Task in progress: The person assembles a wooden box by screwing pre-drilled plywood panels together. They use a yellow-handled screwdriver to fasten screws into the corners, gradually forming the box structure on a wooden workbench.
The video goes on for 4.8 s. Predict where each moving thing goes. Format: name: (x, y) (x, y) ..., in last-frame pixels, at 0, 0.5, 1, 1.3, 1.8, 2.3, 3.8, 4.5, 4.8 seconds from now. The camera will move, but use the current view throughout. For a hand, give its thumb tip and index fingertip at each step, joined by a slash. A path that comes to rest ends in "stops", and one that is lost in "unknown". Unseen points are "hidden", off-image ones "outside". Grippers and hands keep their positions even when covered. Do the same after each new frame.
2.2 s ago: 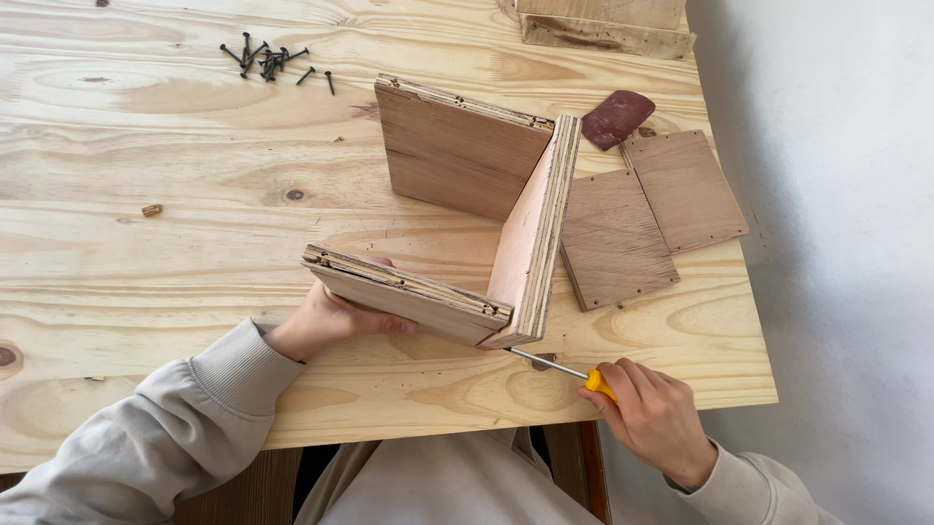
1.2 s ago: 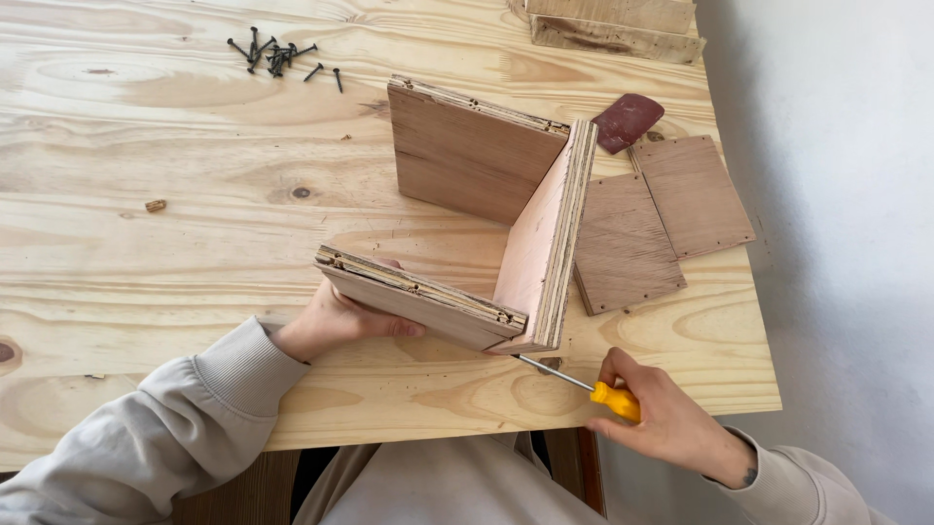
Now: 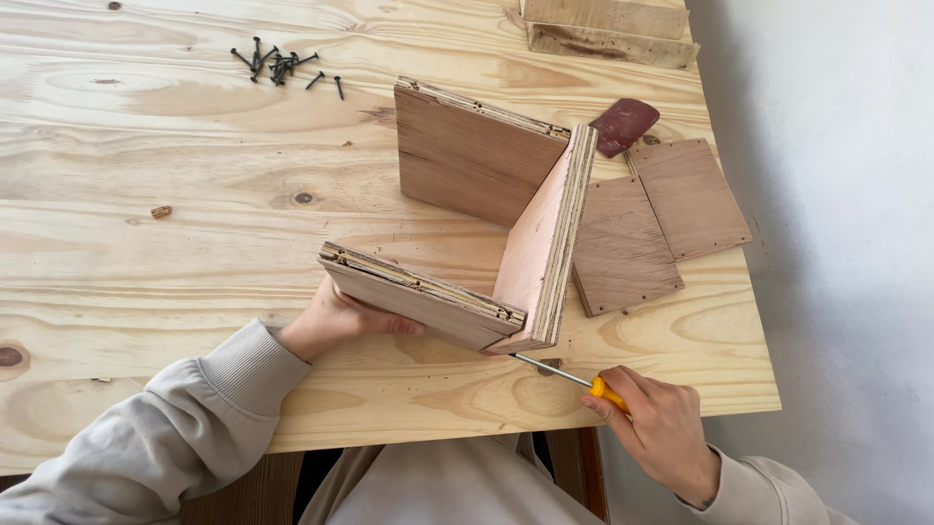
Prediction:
U-shaped plywood box assembly: (489, 230) (489, 230) (489, 230) (490, 230) (483, 232) (483, 229) (481, 232) (468, 215) (476, 231)
yellow-handled screwdriver: (597, 386) (597, 387) (592, 393) (592, 394) (598, 390) (595, 387) (597, 379) (594, 366) (587, 386)
right hand: (588, 398)/(607, 391) (587, 393)/(615, 412) (586, 382)/(606, 420) (586, 381)/(605, 419) (593, 412)/(610, 403) (587, 395)/(609, 389) (594, 390)/(606, 380) (576, 377)/(608, 365) (571, 395)/(602, 385)

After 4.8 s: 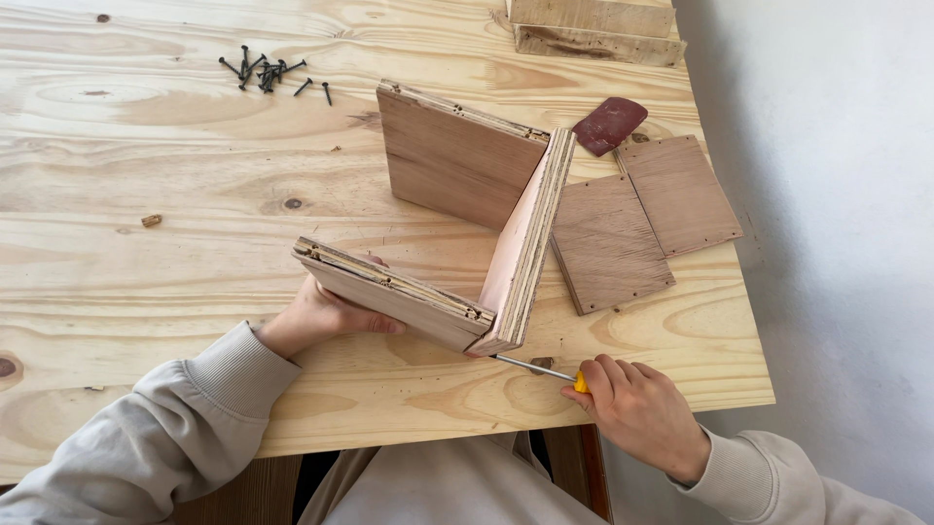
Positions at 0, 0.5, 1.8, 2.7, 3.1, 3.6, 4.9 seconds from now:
right hand: (565, 392)/(596, 381) (567, 405)/(600, 393) (581, 380)/(595, 346) (558, 393)/(604, 387) (566, 399)/(608, 384) (576, 407)/(584, 381) (595, 381)/(598, 369)

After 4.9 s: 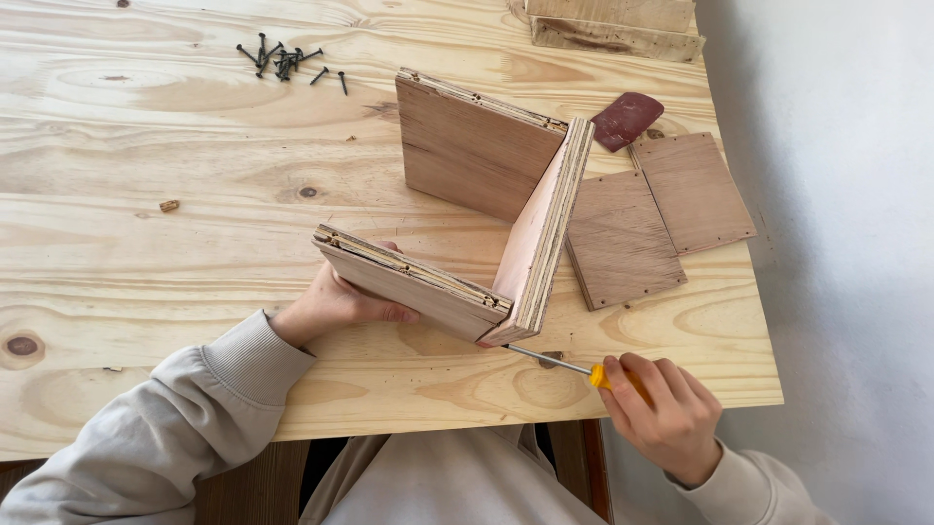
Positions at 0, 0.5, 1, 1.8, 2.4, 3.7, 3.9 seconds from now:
U-shaped plywood box assembly: (485, 220) (487, 217) (485, 220) (489, 217) (489, 217) (490, 181) (483, 194)
yellow-handled screwdriver: (597, 375) (591, 378) (599, 376) (593, 374) (593, 378) (765, 229) (763, 225)
left hand: (408, 322)/(400, 262) (410, 320)/(402, 260) (412, 322)/(406, 265) (414, 321)/(409, 283) (415, 321)/(407, 281) (397, 258)/(398, 229) (379, 248)/(365, 222)
right hand: (607, 375)/(610, 363) (582, 387)/(597, 369) (586, 384)/(614, 375) (582, 386)/(606, 382) (581, 383)/(604, 392) (722, 227)/(750, 242) (713, 227)/(755, 244)

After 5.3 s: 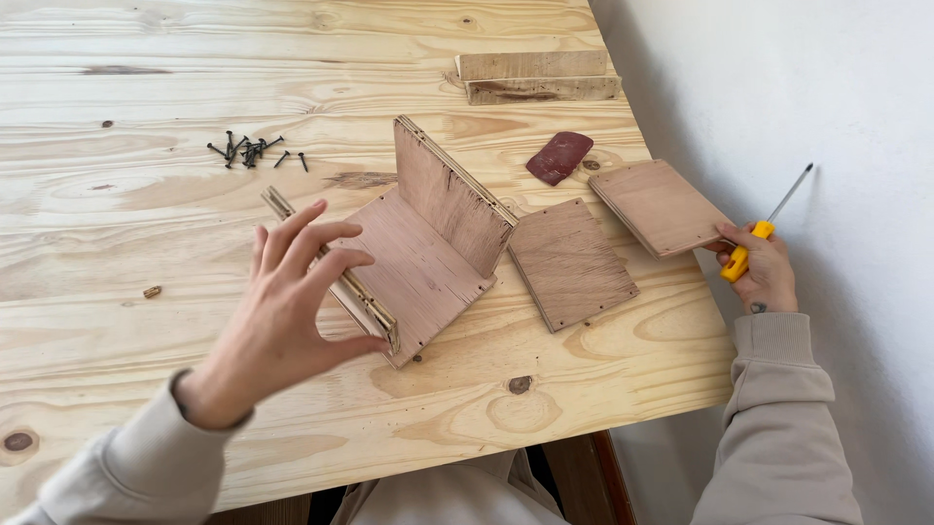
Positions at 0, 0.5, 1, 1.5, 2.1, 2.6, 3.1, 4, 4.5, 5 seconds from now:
U-shaped plywood box assembly: (409, 251) (407, 244) (393, 240) (393, 240) (393, 240) (393, 240) (393, 240) (393, 240) (397, 246) (396, 252)
yellow-handled screwdriver: (763, 229) (782, 225) (779, 420) (636, 414) (637, 347) (602, 326) (628, 343) (622, 293) (603, 290) (624, 278)
pre-drilled plywood panel: (661, 206) (656, 193) (612, 287) (506, 313) (495, 338) (477, 336) (494, 362) (541, 297) (577, 272) (582, 288)
left hand: (388, 351)/(368, 267) (368, 314)/(353, 273) (378, 317)/(358, 266) (440, 352)/(458, 304) (398, 343)/(451, 367) (395, 385)/(369, 339) (383, 385)/(412, 350) (288, 307)/(297, 234) (336, 256)/(339, 276) (329, 260)/(336, 289)
right hand: (717, 226)/(747, 233) (731, 228)/(755, 212) (720, 333)/(732, 349) (607, 352)/(611, 364) (584, 343)/(587, 322) (555, 327)/(560, 310) (585, 351)/(582, 328) (609, 288)/(598, 289) (591, 284)/(581, 280) (616, 276)/(611, 253)

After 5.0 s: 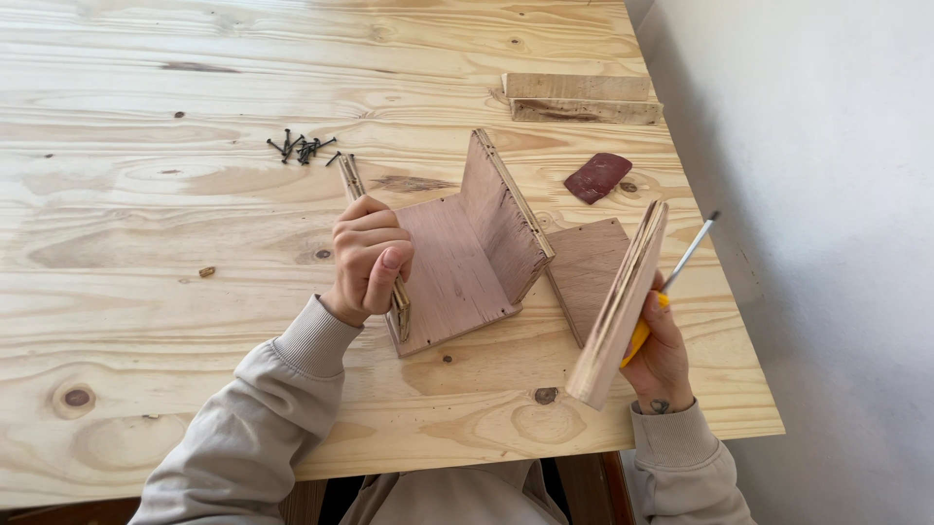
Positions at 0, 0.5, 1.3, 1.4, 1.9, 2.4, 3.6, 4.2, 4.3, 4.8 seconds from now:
yellow-handled screwdriver: (660, 299) (629, 260) (607, 245) (605, 247) (599, 243) (602, 245) (568, 275) (572, 267) (580, 263) (588, 260)
pre-drilled plywood panel: (620, 303) (518, 298) (513, 289) (513, 289) (507, 286) (507, 278) (488, 281) (506, 275) (527, 271) (530, 272)
left hand: (390, 253)/(388, 283) (418, 249)/(418, 275) (426, 273)/(426, 274) (428, 274)/(428, 274) (434, 307)/(431, 277) (477, 308)/(447, 297) (459, 306)/(432, 290) (479, 307)/(458, 291) (506, 314)/(487, 304) (290, 143)/(292, 146)
right hand: (652, 296)/(648, 273) (583, 277)/(584, 248) (571, 260)/(573, 242) (569, 258)/(571, 243) (563, 255)/(566, 233) (553, 257)/(574, 216) (532, 268)/(551, 221) (540, 258)/(569, 208) (548, 255)/(576, 204) (554, 250)/(598, 201)

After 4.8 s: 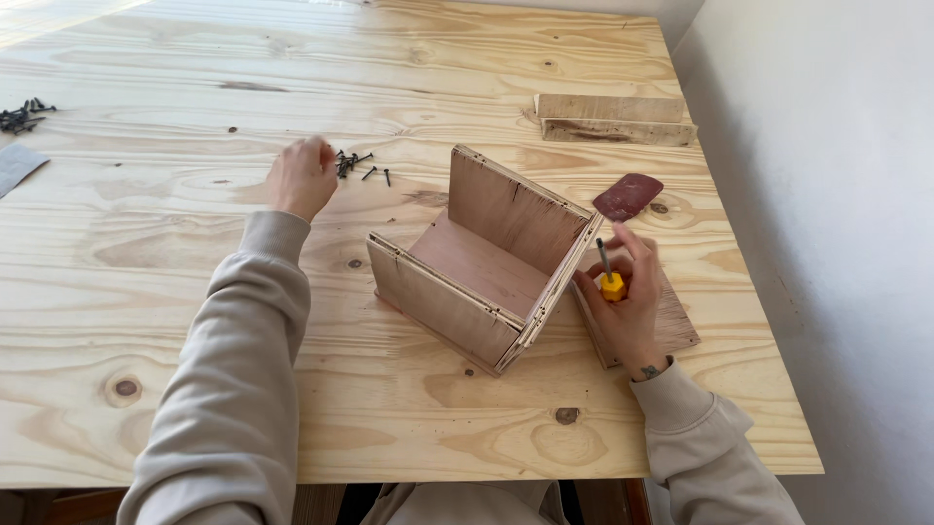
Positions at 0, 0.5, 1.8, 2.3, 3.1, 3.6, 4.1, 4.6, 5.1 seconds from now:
yellow-handled screwdriver: (611, 281) (598, 314) (603, 329) (602, 321) (683, 230) (642, 240) (643, 241) (637, 250) (625, 279)
pre-drilled plywood panel: (553, 293) (553, 293) (565, 287) (561, 282) (562, 281) (562, 295) (563, 283) (554, 304) (523, 308)
left hand: (328, 160)/(329, 163) (319, 150)/(312, 156) (527, 367)/(503, 319) (521, 367)/(505, 317) (539, 360)/(514, 318) (532, 380)/(511, 317) (533, 359)/(503, 321) (512, 404)/(494, 326) (492, 341)/(472, 326)
right hand: (578, 270)/(624, 223) (552, 315)/(561, 311) (556, 315)/(553, 315) (565, 306)/(555, 312) (669, 201)/(656, 212) (633, 217)/(612, 228) (632, 219)/(616, 227) (626, 226)/(608, 239) (613, 254)/(600, 264)

